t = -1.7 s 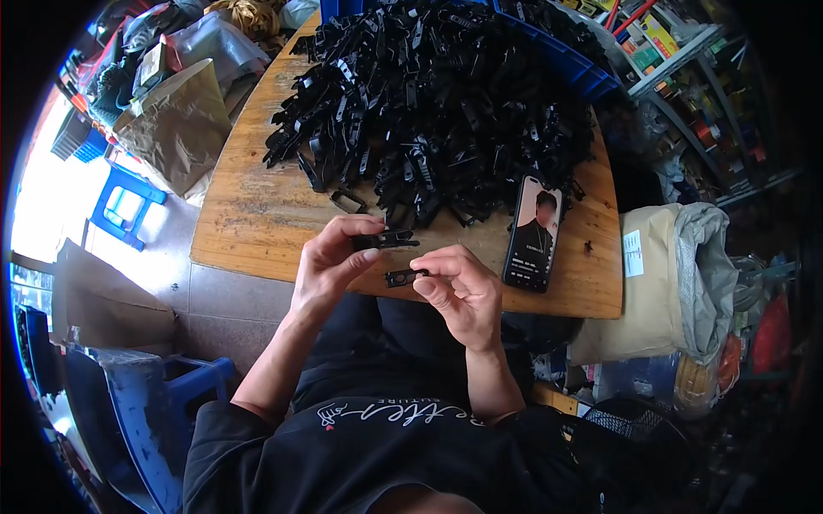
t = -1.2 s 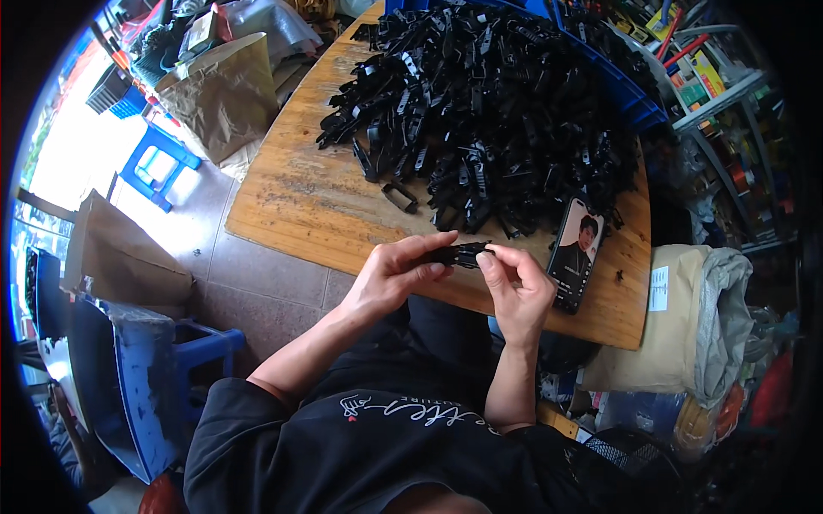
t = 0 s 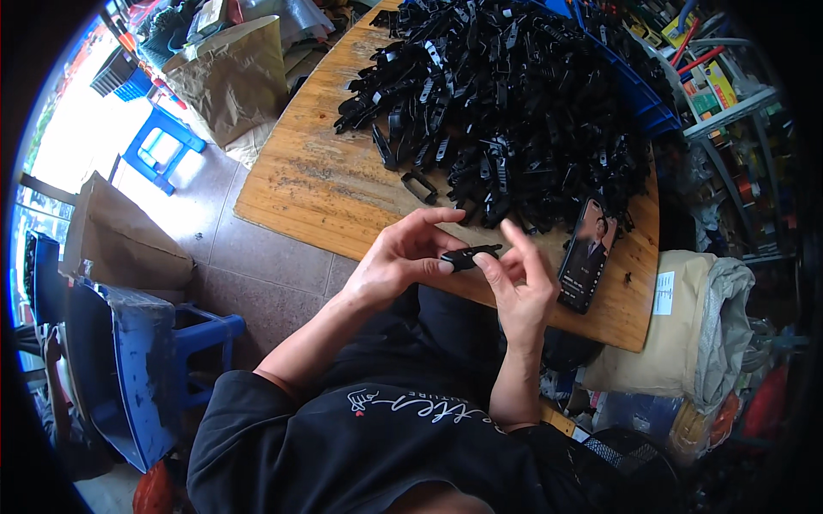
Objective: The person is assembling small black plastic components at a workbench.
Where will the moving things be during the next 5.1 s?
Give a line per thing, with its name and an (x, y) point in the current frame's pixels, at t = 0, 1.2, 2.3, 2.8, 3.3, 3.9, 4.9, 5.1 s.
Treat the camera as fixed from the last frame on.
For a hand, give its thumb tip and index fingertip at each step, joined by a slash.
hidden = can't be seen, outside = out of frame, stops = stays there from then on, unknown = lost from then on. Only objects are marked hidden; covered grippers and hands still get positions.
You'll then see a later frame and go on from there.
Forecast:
black plastic buckle assembly: (468, 256) (465, 261) (370, 170) (409, 216) (438, 236) (415, 233) (402, 222) (375, 210)
black rectangular plastic frame: (419, 188) (485, 273) hidden hidden hidden hidden hidden hidden
black plastic lever piece: hidden hidden hidden (455, 221) (478, 239) (473, 239) (458, 226) (429, 210)
small black slotted insert: hidden hidden hidden (543, 233) (503, 238) hidden hidden hidden
left hand: (448, 268)/(457, 214) (457, 260)/(468, 240) (358, 171)/(390, 151) (445, 230)/(450, 204) (477, 252)/(476, 221) (451, 247)/(454, 223) (436, 234)/(440, 212) (417, 220)/(419, 198)
right hand: (485, 255)/(506, 232) (478, 282)/(491, 262) (627, 230)/(629, 223) (567, 248)/(563, 242) (508, 238)/(518, 227) (631, 207)/(631, 198) (629, 277)/(630, 273) (673, 280)/(678, 272)

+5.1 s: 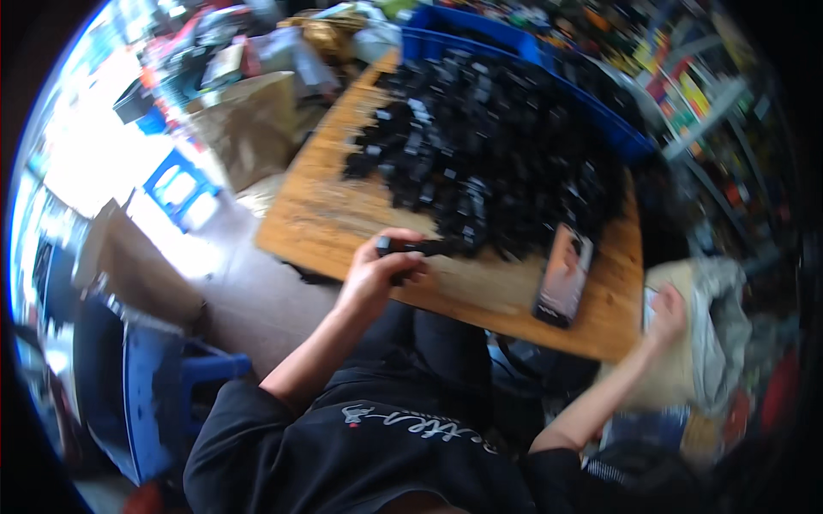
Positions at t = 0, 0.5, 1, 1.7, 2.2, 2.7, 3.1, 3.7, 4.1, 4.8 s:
black plastic buckle assembly: (385, 245) (385, 232) (385, 220) (422, 262) (426, 260) (413, 266) (362, 237) (371, 202) (375, 216) (382, 241)
black plastic lever piece: (430, 247) (427, 232) (425, 218) (454, 261) (456, 259) (443, 267) hidden hidden hidden hidden
black rectangular plastic frame: hidden hidden hidden (483, 288) (479, 281) (463, 275) (392, 243) hidden hidden hidden
left hand: (419, 255)/(422, 236) (367, 228)/(368, 210) (416, 226)/(421, 206) (449, 277)/(459, 243) (455, 278)/(465, 246) (454, 280)/(447, 255) (375, 222)/(384, 221) (380, 202)/(383, 194) (383, 217)/(382, 205) (390, 243)/(396, 229)
right hand: (665, 301)/(670, 293) (123, 149)/(102, 101) (513, 308)/(517, 298) (499, 287)/(490, 287) (495, 279)/(487, 280) (478, 282)/(489, 260) (422, 282)/(431, 256) (488, 285)/(504, 262) (601, 281)/(604, 269) (526, 263)/(532, 264)

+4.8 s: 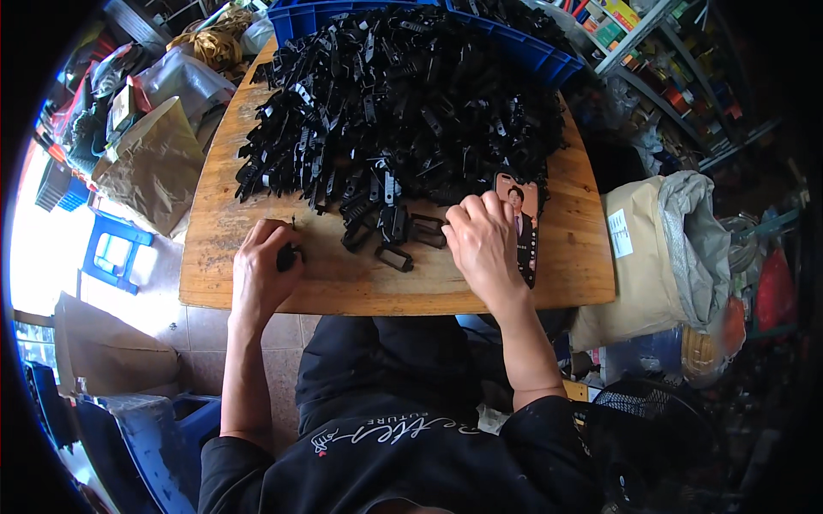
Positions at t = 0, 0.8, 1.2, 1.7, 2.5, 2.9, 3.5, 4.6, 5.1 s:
black plastic buckle assembly: (287, 257) (256, 274) (283, 274) (304, 273) (331, 278) (336, 281) (310, 274) (336, 292) (270, 233)
black plastic lever piece: (293, 229) (296, 248) (330, 249) (350, 249) (372, 262) (373, 273) (356, 251) (363, 282) hidden
small black slotted insert: hidden (442, 269) (438, 268) (435, 265) (395, 256) hidden hidden hidden hidden
black rectangular plastic frame: (393, 257) (393, 257) (393, 257) (393, 257) hidden hidden (420, 263) (368, 284) hidden
left hand: (296, 255)/(296, 238) (271, 257)/(277, 246) (298, 259)/(302, 241) (328, 263)/(326, 243) (362, 272)/(360, 255) (367, 278)/(361, 260) (338, 269)/(336, 246) (345, 279)/(345, 261) (239, 203)/(275, 189)
right hand: (450, 223)/(457, 223) (447, 280)/(447, 264) (443, 284)/(446, 263) (442, 277)/(449, 265) (415, 260)/(414, 242) (400, 259)/(410, 233) (415, 284)/(429, 243) (425, 293)/(422, 259) (572, 210)/(571, 202)

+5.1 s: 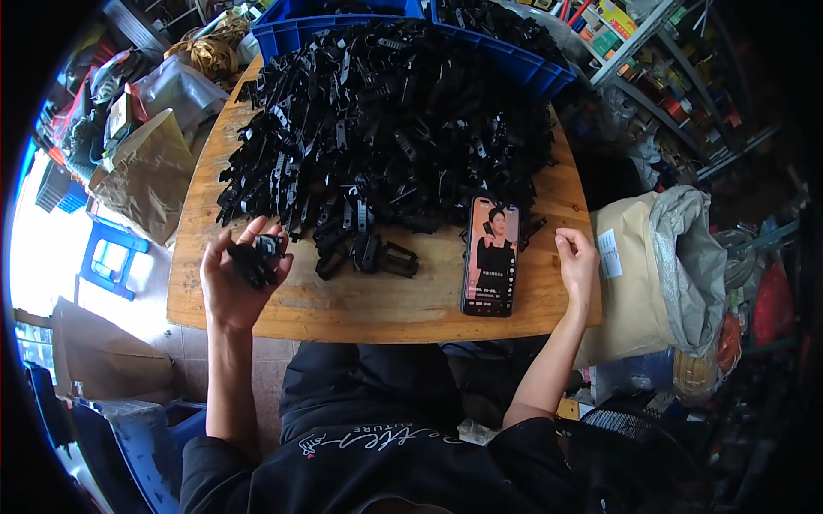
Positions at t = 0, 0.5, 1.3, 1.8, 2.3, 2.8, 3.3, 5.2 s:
black rectangular plastic frame: (399, 260) (399, 260) (399, 260) (399, 260) (399, 260) (399, 260) (399, 260) (382, 312)
small black slotted insert: hidden hidden (550, 244) (512, 286) (370, 335) (370, 335) (372, 334) hidden
black plastic buckle assembly: hidden hidden hidden hidden hidden hidden (278, 220) (341, 297)
left hand: (225, 232)/(260, 218) outside (252, 259)/(255, 243) (309, 268)/(317, 250) (257, 202)/(256, 192) (266, 217)/(264, 215) (284, 228)/(268, 211) (336, 314)/(342, 279)
right hand: (563, 239)/(563, 229) (539, 242)/(541, 228) (554, 253)/(558, 237) (519, 300)/(518, 291) (379, 337)/(380, 324) (379, 337)/(380, 326) (381, 335)/(382, 323) (389, 307)/(392, 285)

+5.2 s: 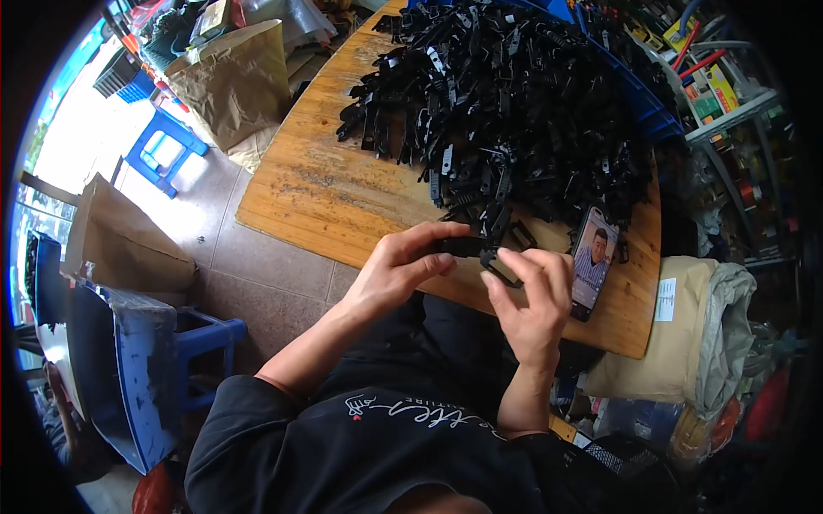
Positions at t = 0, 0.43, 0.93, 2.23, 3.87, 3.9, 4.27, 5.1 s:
black rectangular plastic frame: (502, 271) (483, 277) (468, 271) hidden hidden hidden hidden hidden
black plastic buckle assembly: (455, 245) (461, 260) (450, 263) (315, 168) (394, 242) (393, 241) (418, 254) (371, 211)
black plastic lever piece: hidden hidden hidden (376, 165) (450, 248) (451, 246) (459, 267) hidden
black rectangular plastic frame: (521, 236) (521, 236) (521, 236) (521, 236) (520, 232) (521, 230) (492, 283) hidden
left hand: (447, 260)/(459, 228) (457, 275)/(469, 238) (454, 271)/(454, 246) (351, 171)/(358, 154) (432, 256)/(438, 232) (430, 257)/(439, 231) (445, 279)/(466, 250) (408, 220)/(402, 203)
right hand: (499, 270)/(516, 248) (481, 284)/(487, 260) (470, 288)/(480, 255) (620, 267)/(623, 261) (527, 240)/(534, 226) (528, 243)/(535, 229) (487, 296)/(508, 274) (476, 285)/(491, 251)

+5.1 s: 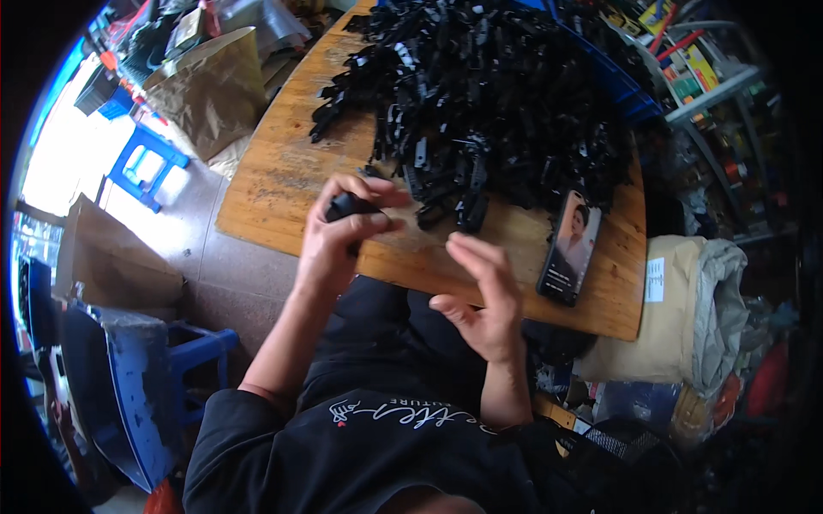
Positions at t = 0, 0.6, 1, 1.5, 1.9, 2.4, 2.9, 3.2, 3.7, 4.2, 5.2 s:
black plastic buckle assembly: (345, 211) (341, 213) (341, 225) (345, 227) (365, 226) (378, 230) (390, 251) (349, 232) (346, 227) (348, 227) (383, 246)
black plastic lever piece: (373, 173) (373, 173) (378, 231) (389, 229) (429, 230) (431, 228) (448, 254) (413, 225) (398, 217) (400, 216) (427, 240)
small black slotted insert: hidden hidden (621, 225) (630, 250) (508, 239) (504, 236) (512, 224) stops
black rectangular plastic frame: hidden (472, 212) (472, 212) (472, 212) (472, 212) (472, 212) (472, 212) (473, 213) (470, 218) (475, 230) (458, 242)
left hand: (383, 217)/(375, 201) (354, 225)/(362, 199) (356, 231)/(361, 205) (355, 235)/(370, 209) (402, 244)/(405, 213) (419, 239)/(422, 220) (436, 266)/(438, 234) (393, 237)/(393, 212) (389, 229)/(390, 204) (388, 228)/(391, 204) (424, 253)/(426, 222)
right hand: (455, 278)/(468, 243) (619, 202)/(622, 191) (628, 226)/(631, 219) (641, 244)/(638, 244) (524, 232)/(523, 228) (518, 229)/(520, 224) (460, 255)/(485, 226) (482, 215)/(499, 191) (477, 232)/(488, 197) (476, 244)/(491, 209) (467, 235)/(479, 247)

